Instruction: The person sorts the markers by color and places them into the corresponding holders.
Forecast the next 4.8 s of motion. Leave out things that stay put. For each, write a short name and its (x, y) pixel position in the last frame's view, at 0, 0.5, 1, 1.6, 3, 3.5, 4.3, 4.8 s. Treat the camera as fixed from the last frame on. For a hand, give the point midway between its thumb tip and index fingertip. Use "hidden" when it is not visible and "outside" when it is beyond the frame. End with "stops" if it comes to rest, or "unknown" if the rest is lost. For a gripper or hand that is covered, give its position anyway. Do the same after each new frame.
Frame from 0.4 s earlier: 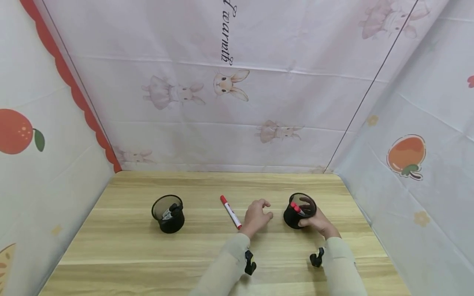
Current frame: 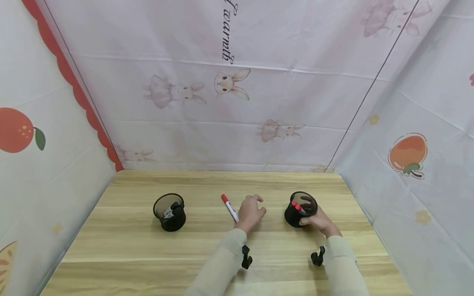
red-capped white marker: (232, 211) (232, 211) (232, 211) (230, 212) (239, 206) (246, 203) (255, 201) (263, 197)
left hand: (260, 205) (251, 204) (241, 202) (234, 204) (241, 199) (243, 193) (251, 193) (256, 191)

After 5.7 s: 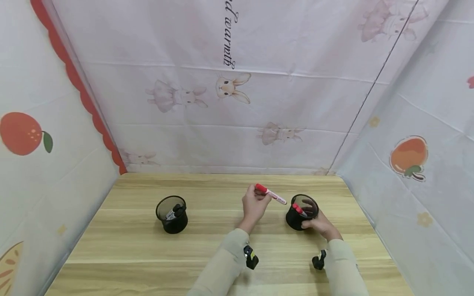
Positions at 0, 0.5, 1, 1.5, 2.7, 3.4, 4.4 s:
red-capped white marker: (271, 194) (275, 194) (279, 194) (285, 196) (294, 200) (297, 202) (300, 207)
left hand: (264, 192) (268, 193) (272, 192) (276, 192) (286, 196) stops

